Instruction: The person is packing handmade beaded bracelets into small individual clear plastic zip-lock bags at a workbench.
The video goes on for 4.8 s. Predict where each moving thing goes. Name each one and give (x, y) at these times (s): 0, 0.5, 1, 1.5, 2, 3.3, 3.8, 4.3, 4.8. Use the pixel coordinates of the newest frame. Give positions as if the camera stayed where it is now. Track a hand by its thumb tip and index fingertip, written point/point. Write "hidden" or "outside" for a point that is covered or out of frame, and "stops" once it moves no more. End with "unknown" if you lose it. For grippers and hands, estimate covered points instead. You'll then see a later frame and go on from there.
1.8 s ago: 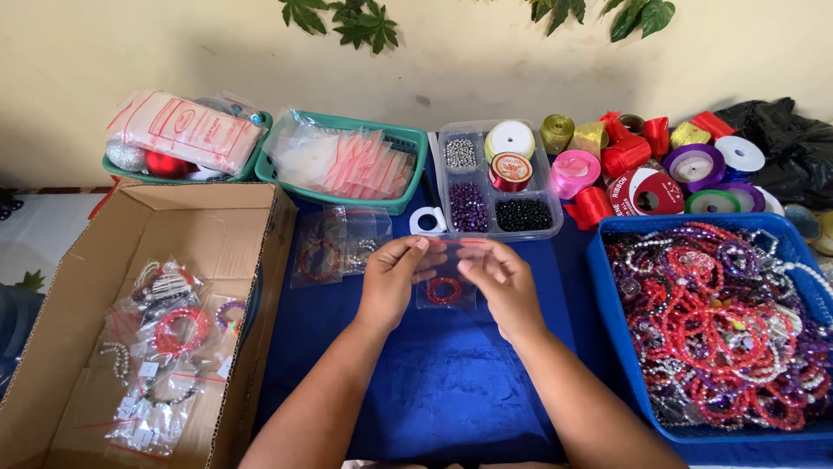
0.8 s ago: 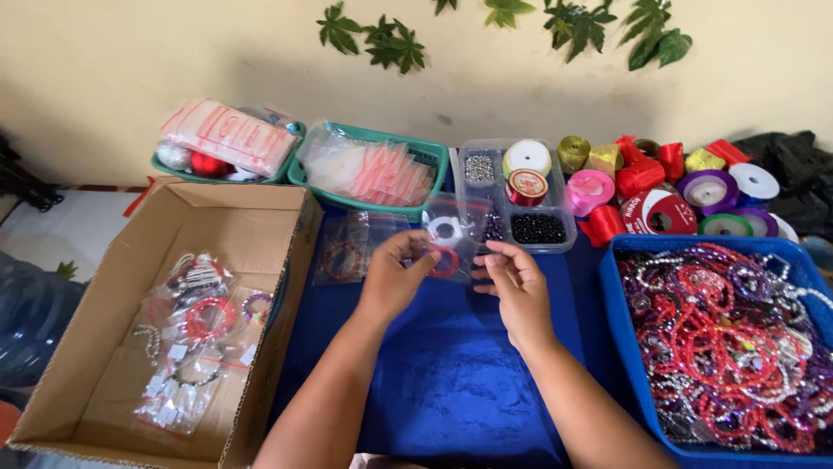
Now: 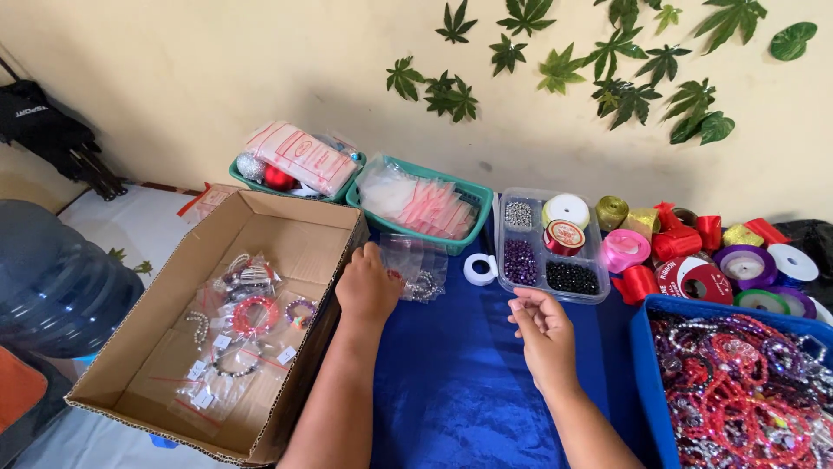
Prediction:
small clear zip bag: hidden hidden hidden hidden (425, 196) (503, 305) (501, 304) (493, 302) (504, 304)
left hand: (391, 277)/(375, 255) (443, 273)/(442, 265) (451, 274)/(449, 267) (448, 274)/(447, 264) (450, 271)/(449, 258) (498, 294)/(499, 284) (497, 285)/(502, 274) (483, 288)/(485, 269) (517, 336)/(510, 265)
right hand: (515, 305)/(515, 293) (463, 285)/(465, 277) (422, 196)/(412, 187) (415, 194)/(414, 192) (439, 194)/(433, 180) (526, 299)/(528, 293) (520, 300)/(514, 293) (524, 300)/(520, 297) (521, 300)/(521, 296)

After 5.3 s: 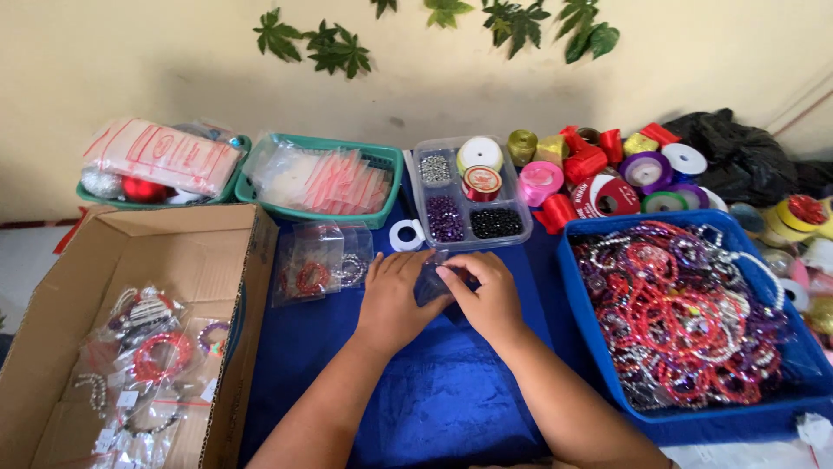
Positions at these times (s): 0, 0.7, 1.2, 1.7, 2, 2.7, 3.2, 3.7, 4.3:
purple beaded bracelet: hidden hidden hidden (590, 248) (587, 221) (476, 249) (478, 249) (465, 258) (453, 266)
right hand: (442, 272)/(446, 262) (573, 270)/(566, 263) (590, 274)/(585, 260) (590, 243)/(587, 239) (595, 197)/(588, 200) (497, 222)/(490, 221) (494, 236)/(489, 233) (480, 242)/(478, 238) (470, 247)/(470, 240)

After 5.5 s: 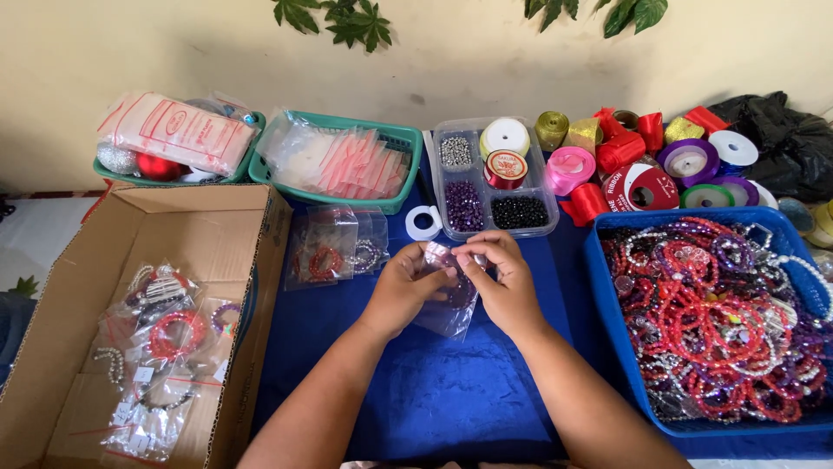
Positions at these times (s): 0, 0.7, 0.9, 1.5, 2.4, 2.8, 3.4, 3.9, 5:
purple beaded bracelet: (452, 279) (452, 281) (453, 298) (458, 300) (453, 302) (455, 304) (452, 298) (450, 301) (450, 310)
left hand: (451, 273)/(449, 255) (440, 259)/(443, 256) (440, 259)/(443, 261) (442, 260)/(444, 262) stops
right hand: (462, 259)/(460, 251) (469, 256)/(472, 238) (468, 256)/(473, 238) (458, 265)/(472, 226) (455, 267)/(473, 225) (456, 267)/(476, 231) (460, 263)/(482, 232) (463, 260)/(478, 232) (459, 262)/(473, 231)

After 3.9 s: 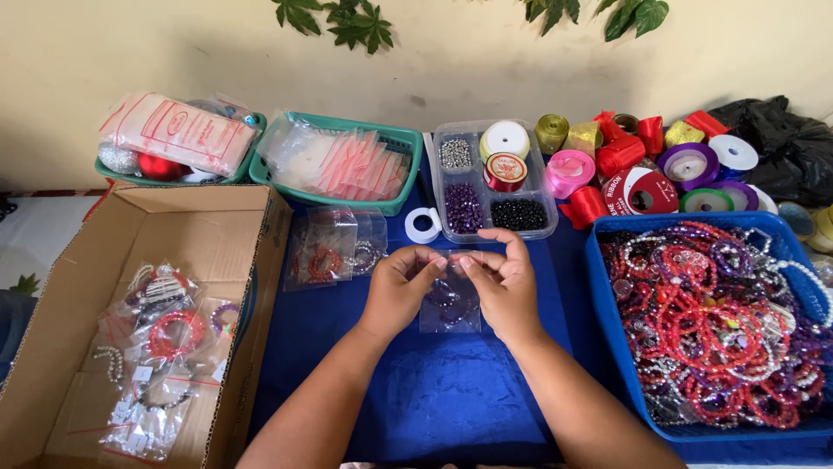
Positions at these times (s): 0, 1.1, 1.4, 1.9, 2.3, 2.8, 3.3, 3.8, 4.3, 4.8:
small clear zip bag: (450, 293) (453, 293) (458, 288) (454, 281) (436, 251) (349, 238) (324, 248) stops
purple beaded bracelet: (452, 302) (452, 311) (458, 308) (450, 305) (432, 270) (349, 255) hidden hidden hidden hidden
left hand: (442, 263)/(441, 265) (446, 266)/(451, 267) (435, 257)/(449, 259) (430, 254)/(444, 257) (404, 234)/(420, 233) (310, 212)/(322, 211) (314, 240)/(303, 192) (373, 234)/(371, 228) stops
right hand: (465, 261)/(480, 234) (461, 263)/(475, 232) (470, 256)/(481, 234) (487, 244)/(475, 230) (458, 268)/(471, 233) (449, 278)/(455, 245) (447, 278)/(455, 246) (359, 227)/(362, 215) (338, 161)/(331, 160) (339, 166)/(342, 162)

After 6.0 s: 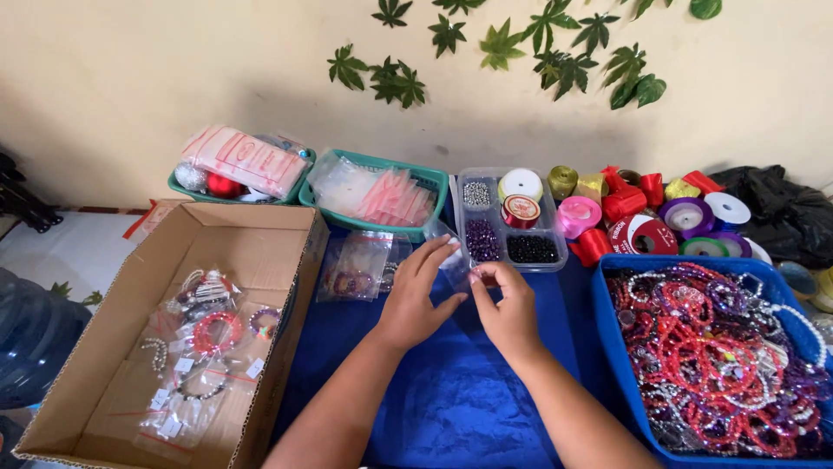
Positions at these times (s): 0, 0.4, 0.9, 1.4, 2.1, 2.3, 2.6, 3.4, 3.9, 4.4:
small clear zip bag: (452, 254) (463, 274) (467, 284) (460, 289) (458, 273) (460, 274) (467, 265) (481, 277) stops
left hand: (462, 298)/(454, 245) (460, 291)/(455, 275) (451, 277)/(457, 272) (453, 276)/(454, 274) (436, 261)/(437, 261) (438, 260)/(435, 268) (460, 280)/(443, 235) (470, 301)/(467, 253) (477, 305)/(468, 254) (477, 305)/(468, 254)
right hand: (473, 276)/(476, 271) (470, 284)/(467, 279) (474, 284)/(467, 276) (468, 289)/(470, 285) (482, 276)/(485, 274) (485, 275)/(487, 272) (483, 277)/(485, 268) (474, 290)/(486, 260) (616, 283)/(612, 277) (635, 291)/(627, 278)

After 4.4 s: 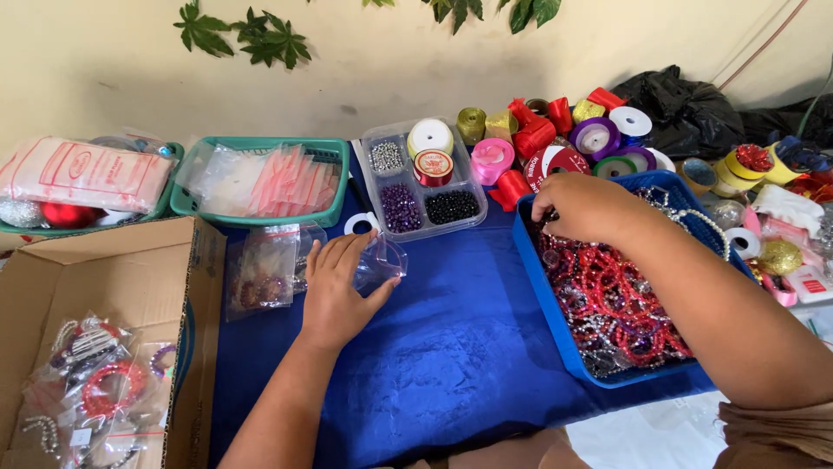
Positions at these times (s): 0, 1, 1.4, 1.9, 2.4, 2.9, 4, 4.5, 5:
small clear zip bag: (380, 263) (380, 267) (363, 285) stops
black beaded bracelet with pale charm: hidden (549, 186) (538, 180) (554, 171) (438, 220) (357, 252) (373, 261) (379, 259) (392, 249)
left hand: (393, 283)/(371, 231) (397, 287)/(375, 235) (493, 275)/(484, 214) (540, 193)/(532, 196) (409, 206)/(421, 210) (338, 227)/(341, 255) (384, 262)/(382, 246) (375, 252)/(378, 252) (373, 260)/(365, 238)
right hand: (549, 231)/(540, 219) (569, 152)/(558, 159) (550, 154)/(544, 155) (568, 142)/(563, 144) (469, 206)/(481, 189) (377, 257)/(378, 235) (392, 256)/(382, 243) (393, 260)/(395, 239) (412, 241)/(409, 232)

